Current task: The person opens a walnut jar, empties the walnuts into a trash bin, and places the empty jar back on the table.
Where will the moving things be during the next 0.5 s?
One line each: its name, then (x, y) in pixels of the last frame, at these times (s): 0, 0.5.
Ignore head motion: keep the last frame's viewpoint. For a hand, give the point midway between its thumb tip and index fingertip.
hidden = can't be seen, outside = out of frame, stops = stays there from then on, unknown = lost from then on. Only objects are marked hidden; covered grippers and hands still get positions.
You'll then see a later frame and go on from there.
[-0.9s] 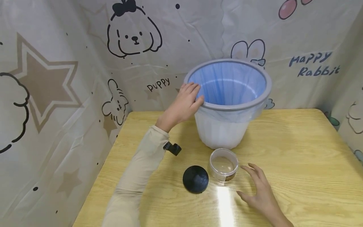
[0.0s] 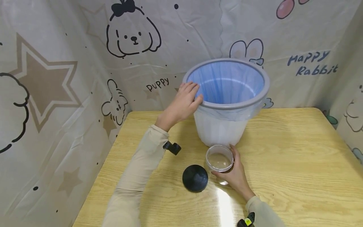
clear plastic jar: (220, 161) (236, 175)
right hand: (220, 157) (235, 170)

